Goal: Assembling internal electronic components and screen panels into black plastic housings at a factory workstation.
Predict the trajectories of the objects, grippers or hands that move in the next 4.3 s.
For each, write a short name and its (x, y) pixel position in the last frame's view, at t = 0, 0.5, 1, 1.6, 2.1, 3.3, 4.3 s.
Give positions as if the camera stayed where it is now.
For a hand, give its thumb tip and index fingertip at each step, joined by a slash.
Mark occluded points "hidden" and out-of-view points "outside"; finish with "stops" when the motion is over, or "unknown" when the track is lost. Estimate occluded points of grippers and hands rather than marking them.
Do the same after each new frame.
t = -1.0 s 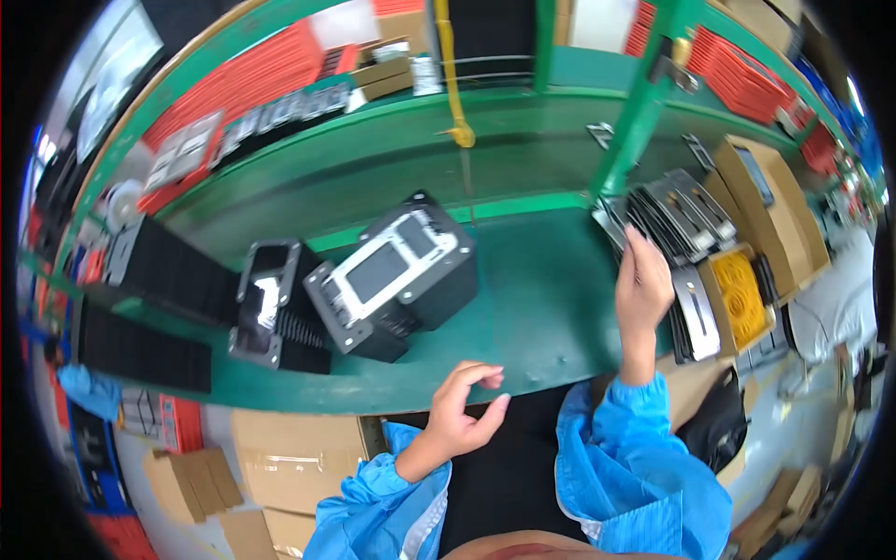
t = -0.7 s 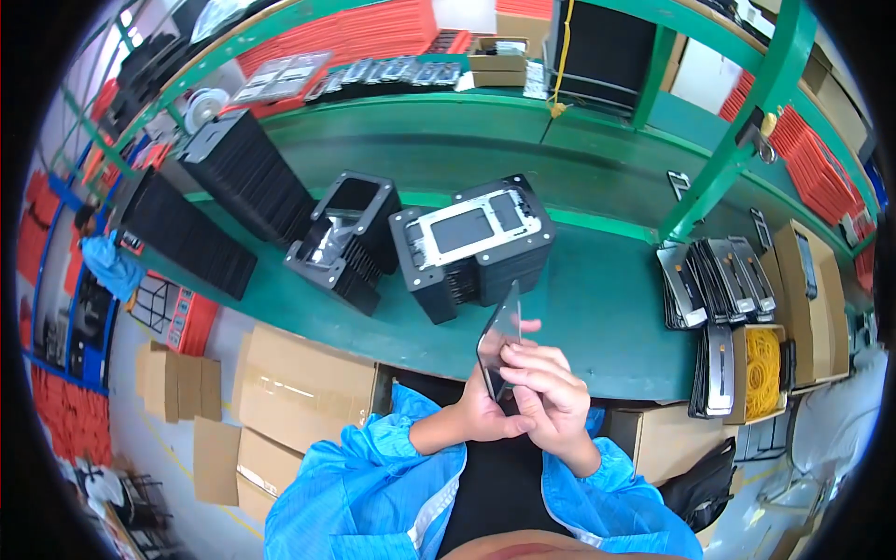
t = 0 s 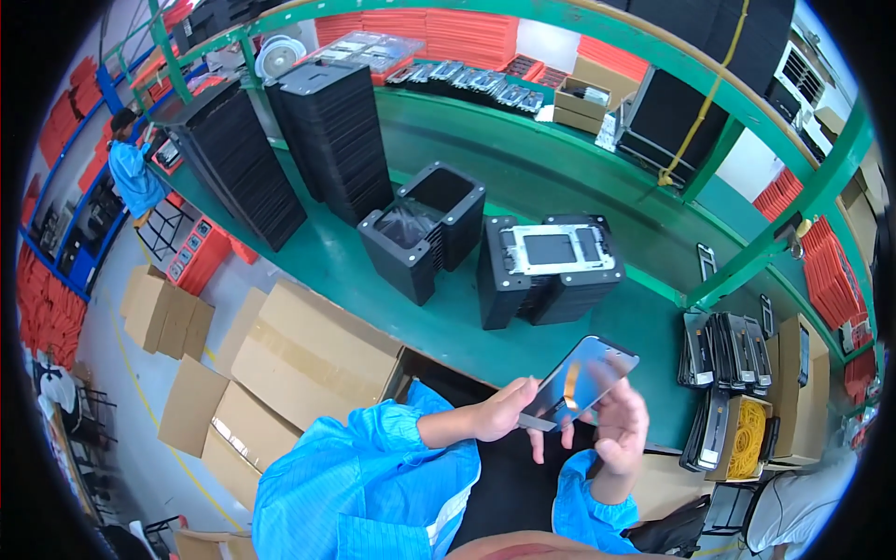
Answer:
glossy black screen panel: (580, 381) (562, 358) (481, 221) (564, 238) (558, 259) (547, 262) (549, 257)
yellow elastic cord with metal pick: (682, 148) (682, 148) (682, 148) (682, 148) (682, 148) (682, 148) (675, 255)
left hand: (530, 377)/(579, 398) (501, 360)/(554, 371) (461, 274)/(426, 187) (550, 267)/(545, 195) (558, 274)/(562, 197) (495, 273)/(499, 222) (490, 263)/(503, 247)
right hand: (579, 450)/(585, 407) (552, 432)/(539, 407) (645, 292)/(640, 263) (640, 234)/(635, 234) (594, 245)/(597, 263) (583, 253)/(602, 274) (580, 362)/(571, 362)

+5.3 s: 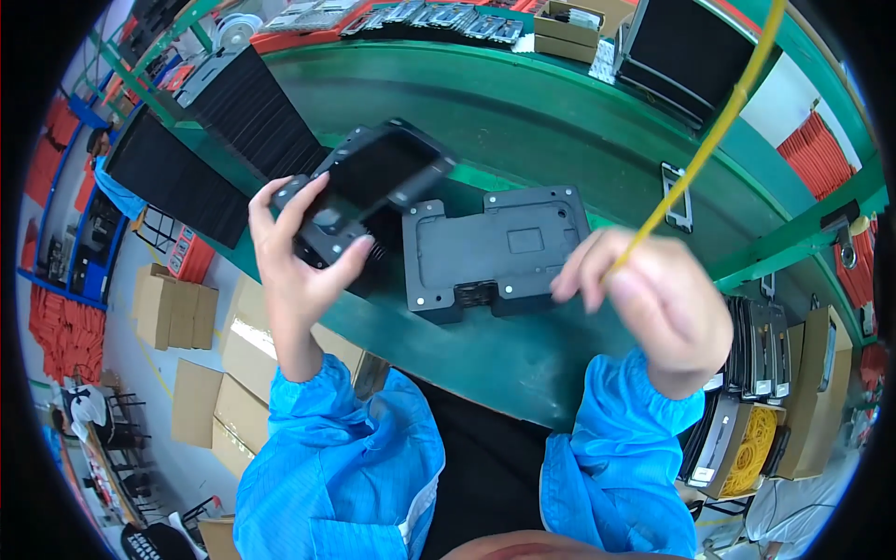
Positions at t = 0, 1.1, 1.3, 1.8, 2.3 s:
glossy black screen panel: (375, 172) (332, 191) stops
black plastic housing tray: (368, 185) (334, 196) stops
silver metal phone frame: (676, 196) (600, 189) (599, 188) (620, 159) (486, 251)
yellow elastic cord with metal pick: (693, 168) (573, 85) stops
left hand: (361, 245)/(327, 184) (458, 307)/(413, 205) (464, 308)/(417, 204) (463, 304)/(401, 201) (467, 301)/(392, 194)
right hand: (610, 277)/(596, 303) (611, 178)/(614, 171) (615, 183)/(622, 172) (645, 178)/(649, 184) (516, 254)/(536, 242)

